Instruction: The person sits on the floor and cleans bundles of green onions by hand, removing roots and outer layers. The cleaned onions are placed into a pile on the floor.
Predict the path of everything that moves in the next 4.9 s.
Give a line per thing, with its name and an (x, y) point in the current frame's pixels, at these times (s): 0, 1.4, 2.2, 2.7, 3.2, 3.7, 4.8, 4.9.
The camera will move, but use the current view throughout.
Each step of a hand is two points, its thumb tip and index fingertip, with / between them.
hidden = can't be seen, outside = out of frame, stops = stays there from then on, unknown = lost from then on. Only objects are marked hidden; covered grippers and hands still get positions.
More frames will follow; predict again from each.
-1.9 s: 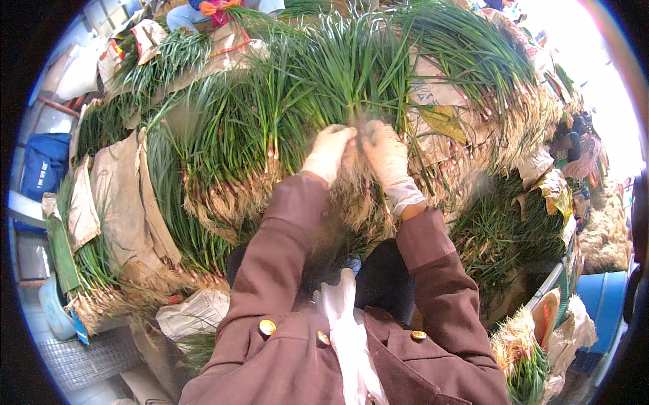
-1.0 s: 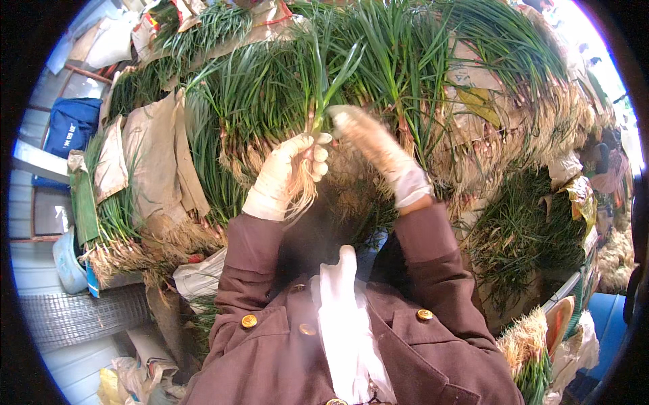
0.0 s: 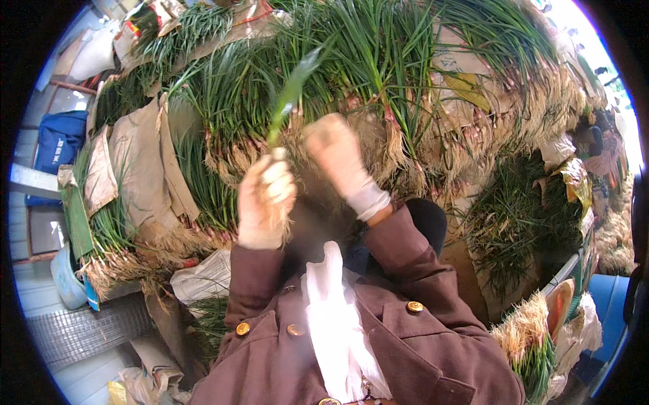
small bunch of green onions: (278, 130) (361, 109) (317, 105) (313, 111) (292, 118) (283, 120) (250, 156) (275, 141)
left hand: (260, 156)/(276, 150) (365, 125)/(367, 120) (337, 118)/(334, 117) (334, 122)/(328, 118) (308, 129)/(304, 121) (294, 136)/(299, 133) (272, 174)/(279, 170) (299, 157)/(305, 152)
right hand: (314, 135)/(318, 134) (389, 128)/(382, 126) (376, 196)/(368, 197) (333, 190)/(334, 188) (347, 219)/(349, 207) (343, 225)/(336, 217) (355, 170)/(362, 153) (387, 133)/(399, 132)

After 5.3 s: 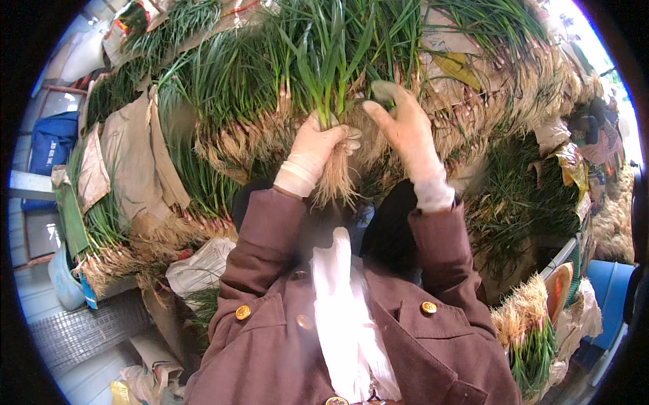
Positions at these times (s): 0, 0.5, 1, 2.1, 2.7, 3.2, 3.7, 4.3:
small bunch of green onions: (329, 106) (291, 124) (271, 139) (327, 123) (284, 147) (281, 148) (241, 150) (292, 119)
left hand: (348, 125)/(348, 116) (295, 146)/(305, 145) (290, 164)/(287, 157) (348, 144)/(348, 141) (294, 173)/(308, 160) (301, 173)/(301, 164) (260, 176)/(262, 154) (317, 135)/(317, 132)
right hand: (359, 111)/(369, 101) (317, 141)/(304, 134) (312, 182)/(314, 170) (359, 120)/(358, 123) (311, 137)/(297, 136) (311, 138)/(318, 138) (396, 154)/(408, 158) (469, 71)/(457, 70)

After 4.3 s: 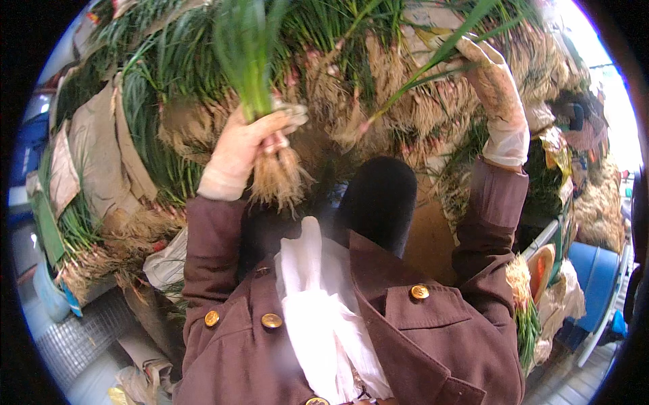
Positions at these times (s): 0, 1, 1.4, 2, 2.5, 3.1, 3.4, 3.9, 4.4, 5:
small bunch of green onions: (257, 96) (246, 128) (246, 118) (197, 106) (166, 116) (235, 90) (252, 105) (242, 124) (226, 126) (228, 98)
left hand: (284, 113)/(286, 109) (270, 155)/(270, 152) (265, 159)/(265, 133) (225, 118)/(226, 105) (182, 125)/(191, 104) (264, 111)/(266, 110) (277, 129)/(278, 126) (265, 148)/(274, 140) (246, 142)/(253, 139) (256, 106)/(263, 99)
right hand: (460, 46)/(446, 44) (306, 100)/(304, 102) (279, 104)/(278, 109) (338, 42)/(354, 39) (314, 143)/(319, 138) (330, 92)/(343, 81) (294, 131)/(298, 111) (300, 103)/(298, 111) (286, 148)/(285, 145) (278, 119)/(285, 111)

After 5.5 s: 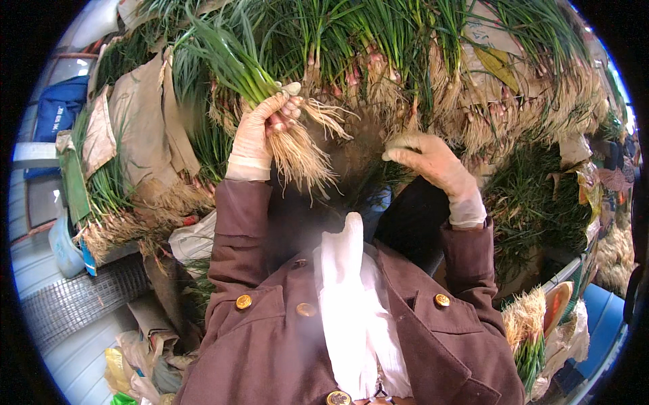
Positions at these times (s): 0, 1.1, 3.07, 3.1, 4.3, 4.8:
small bunch of green onions: (262, 91) (285, 94) (341, 90) (340, 93) (280, 126) (286, 109)
left hand: (281, 97)/(291, 91) (311, 103)/(317, 100) (362, 117)/(362, 114) (360, 121)/(360, 118) (297, 159)/(296, 141) (302, 128)/(306, 121)
right hand: (392, 160)/(386, 151) (342, 114)/(345, 114) (364, 148)/(376, 101) (362, 152)/(371, 104) (398, 103)/(397, 112) (443, 95)/(446, 93)

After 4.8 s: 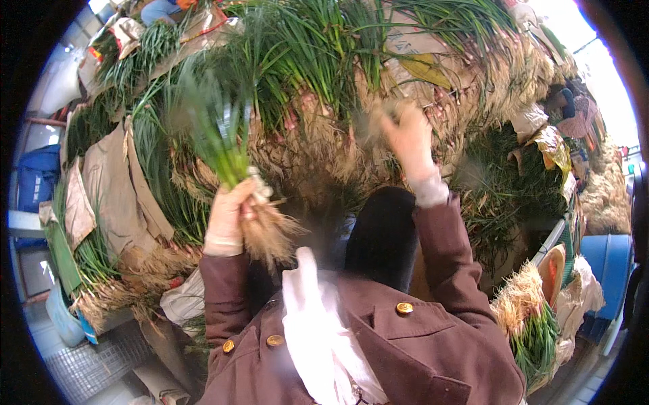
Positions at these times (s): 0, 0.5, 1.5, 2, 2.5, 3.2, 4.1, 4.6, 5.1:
small bunch of green onions: (233, 167) (278, 160) (257, 198) (243, 182) (275, 186) (254, 229) (129, 323) (143, 347) (141, 332)
small knife: hidden hidden hidden hidden hidden hidden hidden (159, 353) (190, 317)
left hand: (249, 181)/(253, 173) (305, 175)/(304, 171) (281, 212)/(288, 204) (274, 191)/(272, 180) (300, 197)/(302, 189) (282, 232)/(286, 220) (131, 338)/(126, 317) (138, 365)/(132, 348) (144, 328)/(146, 315)
right hand: (373, 117)/(377, 114) (329, 157)/(332, 149) (285, 181)/(283, 186) (338, 137)/(348, 141) (317, 161)/(304, 157) (295, 181)/(291, 184) (309, 218)/(307, 208) (174, 366)/(164, 346) (201, 323)/(216, 318)

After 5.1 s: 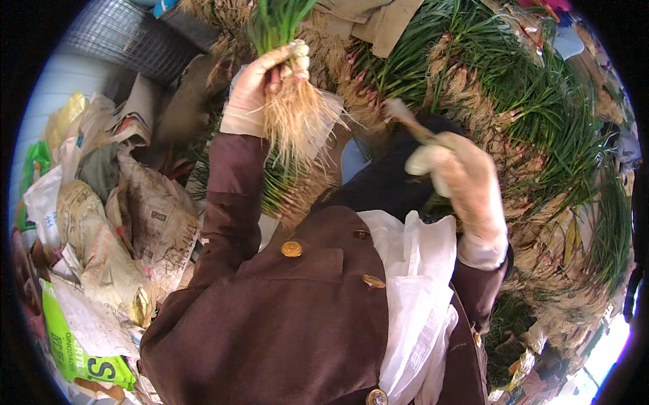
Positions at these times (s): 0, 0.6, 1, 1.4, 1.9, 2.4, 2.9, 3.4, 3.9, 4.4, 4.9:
small bunch of green onions: (279, 46) (227, 105) (266, 129) (375, 129) stops
large bundle of green onions: hidden hidden hidden hidden (465, 51) (465, 51) (467, 52) (518, 60) (576, 165) (580, 160) (533, 113)
left hand: (281, 49)/(301, 48) (253, 110)/(260, 106) (287, 170)/(287, 174) (282, 177)/(282, 177) (346, 79)/(347, 73) (457, 46)/(448, 37) (475, 55)/(449, 48) (525, 61)/(515, 59) (577, 215)/(584, 192) (536, 147)/(533, 152) (546, 116)/(537, 129)
right hand: (435, 149)/(421, 160) (466, 199)/(463, 201) (449, 209)/(448, 213) (432, 216)/(435, 215) (437, 198)/(440, 190) (491, 116)/(487, 111) (484, 73)/(474, 89) (529, 76)/(518, 68) (576, 232)/(572, 224) (586, 194)/(596, 194) (525, 150)/(540, 149)

